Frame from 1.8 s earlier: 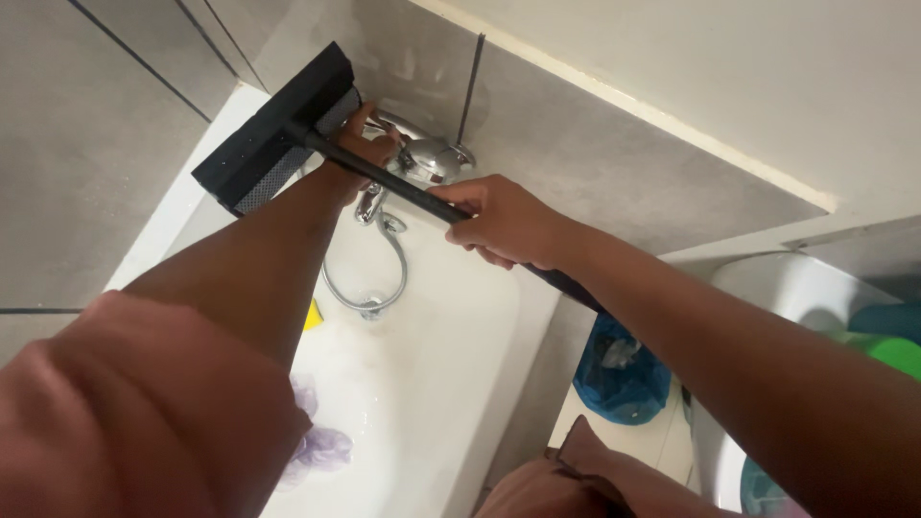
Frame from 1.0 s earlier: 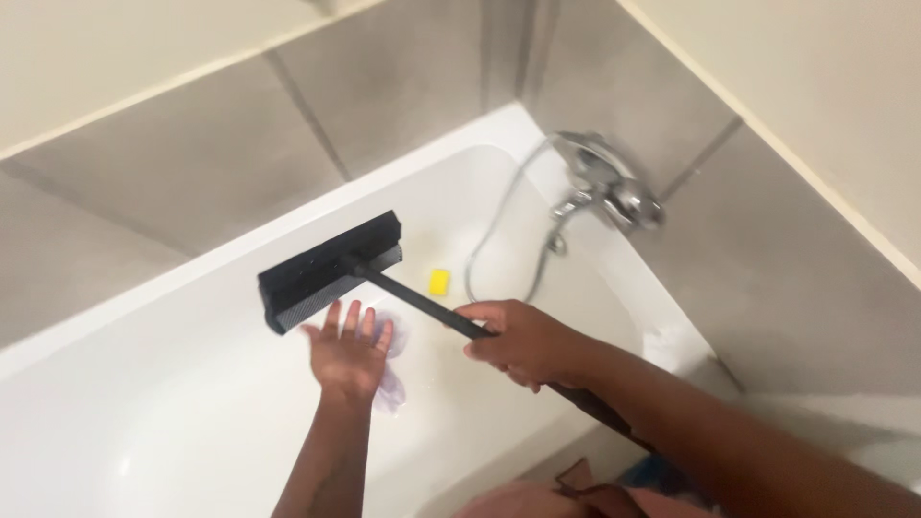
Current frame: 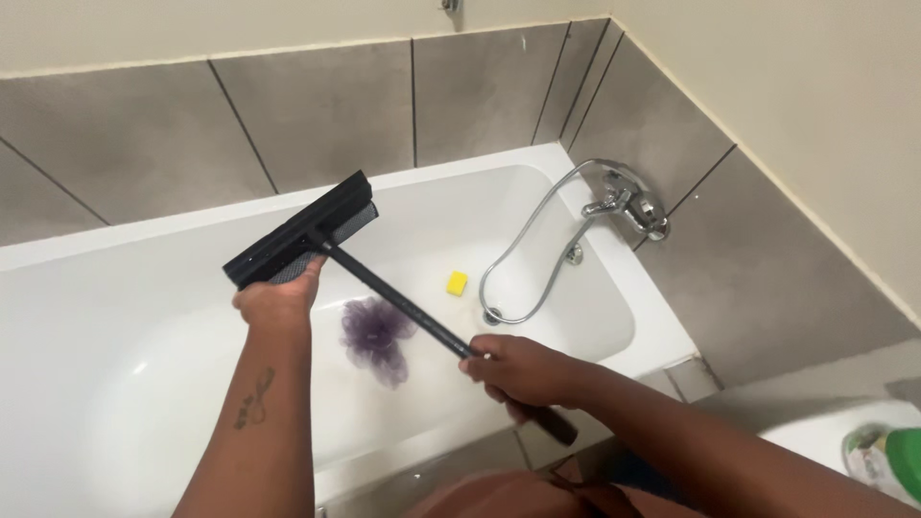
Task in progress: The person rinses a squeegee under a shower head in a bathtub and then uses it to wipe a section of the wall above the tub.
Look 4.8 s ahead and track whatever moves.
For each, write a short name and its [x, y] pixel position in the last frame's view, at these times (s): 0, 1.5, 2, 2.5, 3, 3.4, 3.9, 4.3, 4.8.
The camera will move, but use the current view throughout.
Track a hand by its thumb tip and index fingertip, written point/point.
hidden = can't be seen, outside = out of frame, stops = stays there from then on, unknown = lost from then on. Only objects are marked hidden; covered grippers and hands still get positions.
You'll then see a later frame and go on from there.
black long-handled squeegee: [381, 285] [214, 370] [200, 365] [138, 369] [100, 401] [136, 390] [171, 385] [174, 344] [194, 343]
left hand: [242, 292]/[263, 245] outside/[86, 280] [3, 280]/[78, 298] outside/[42, 259] outside/[2, 294] [25, 270]/outside [74, 263]/[60, 294] [27, 297]/[116, 310] [59, 290]/[105, 343]
right hand: [466, 367]/[482, 383] [373, 378]/[403, 384] [350, 385]/[376, 390] [272, 401]/[299, 407] [230, 420]/[260, 413] [266, 400]/[290, 405] [304, 397]/[323, 407] [298, 390]/[315, 407] [322, 394]/[338, 410]

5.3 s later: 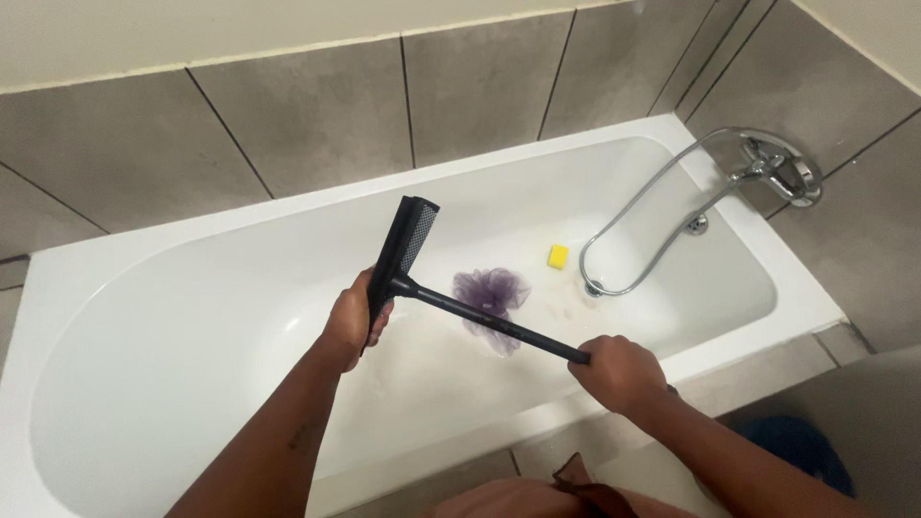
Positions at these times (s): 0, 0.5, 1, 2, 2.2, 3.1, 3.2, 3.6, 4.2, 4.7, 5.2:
black long-handled squeegee: [468, 312] [490, 315] [543, 331] [641, 331] [718, 332] [680, 168] [676, 162] [645, 135] [610, 125] [504, 114] [454, 160]
left hand: [371, 267]/[397, 288] [373, 235]/[360, 242] [495, 360]/[461, 323] [651, 329]/[664, 354] [697, 330]/[716, 357] [583, 191]/[597, 213] [572, 179]/[588, 202] [554, 152]/[571, 165] [525, 156]/[544, 166] [466, 199]/[484, 200] [440, 202]/[426, 215]
right hand: [576, 364]/[589, 378] [578, 390]/[594, 404] [570, 416]/[564, 411] [768, 434]/[738, 448] [780, 433]/[738, 449] [703, 209]/[679, 224] [696, 192]/[677, 205] [647, 141]/[651, 145] [605, 130]/[606, 130] [468, 135]/[475, 131] [494, 204]/[489, 201]

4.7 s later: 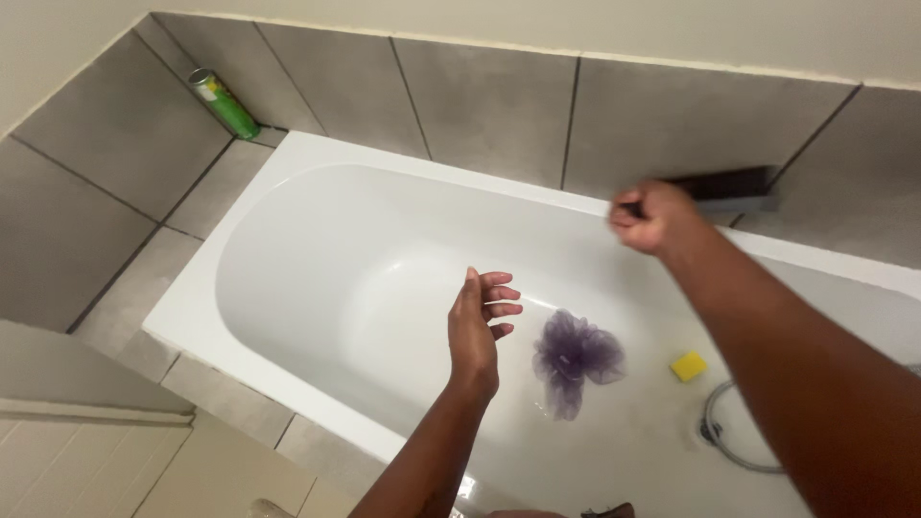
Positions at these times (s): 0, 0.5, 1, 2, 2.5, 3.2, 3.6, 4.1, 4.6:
black long-handled squeegee: [698, 191] [515, 224] [541, 248] [566, 323] [517, 292] [635, 281] [812, 170] [746, 238] [719, 261]
left hand: [471, 273]/[511, 284] [472, 257]/[473, 260] [338, 215]/[376, 223] [437, 248]/[453, 241] [391, 245]/[410, 236] [528, 297]/[534, 287] [652, 317]/[663, 297] [620, 319]/[625, 296] [578, 318]/[583, 296]
right hand: [631, 195]/[644, 195] [528, 293]/[532, 286] [611, 416]/[629, 395] [649, 454]/[666, 462] [643, 483]/[667, 499] [673, 378]/[669, 363] [846, 225]/[829, 236] [769, 264]/[769, 272] [730, 291]/[729, 288]

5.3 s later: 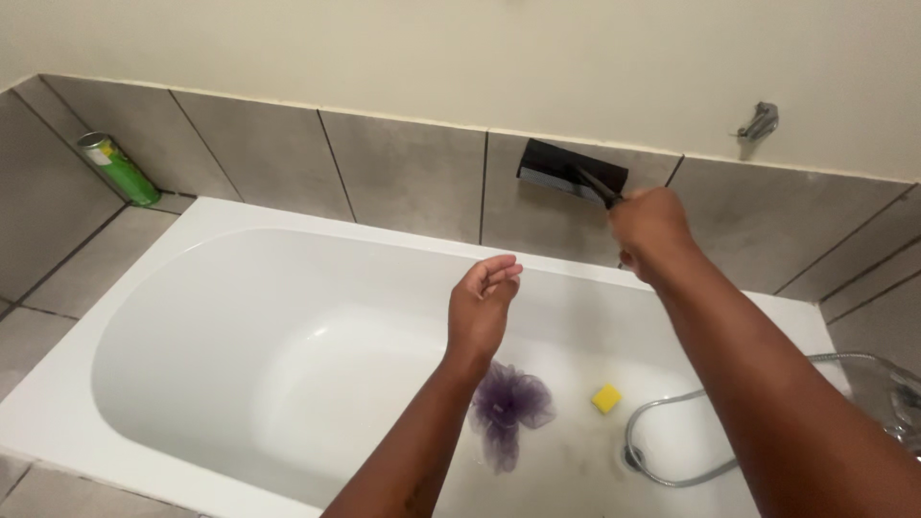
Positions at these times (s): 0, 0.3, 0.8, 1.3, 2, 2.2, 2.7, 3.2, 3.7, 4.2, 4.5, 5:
black long-handled squeegee: [593, 183] [586, 174] [572, 224] [559, 247] [558, 295] [546, 385] [547, 443] [468, 357] [426, 253] [459, 191] [473, 199] [476, 244]
left hand: [510, 282]/[512, 262] [493, 294]/[498, 277] [477, 323]/[481, 306] [484, 320]/[484, 306] [474, 344]/[473, 324] [487, 371]/[486, 348] [490, 427]/[489, 403] [415, 391]/[427, 370] [409, 289]/[425, 277] [480, 215]/[496, 221] [496, 215]/[509, 225] [447, 260]/[470, 275]
right hand: [613, 212]/[608, 216] [608, 210]/[600, 215] [596, 244]/[594, 248] [581, 257]/[583, 259] [574, 305]/[581, 306] [580, 385]/[581, 389] [574, 457]/[594, 463] [500, 390]/[507, 403] [447, 300]/[443, 309] [467, 222]/[452, 234] [483, 217]/[471, 230] [489, 259]/[483, 264]

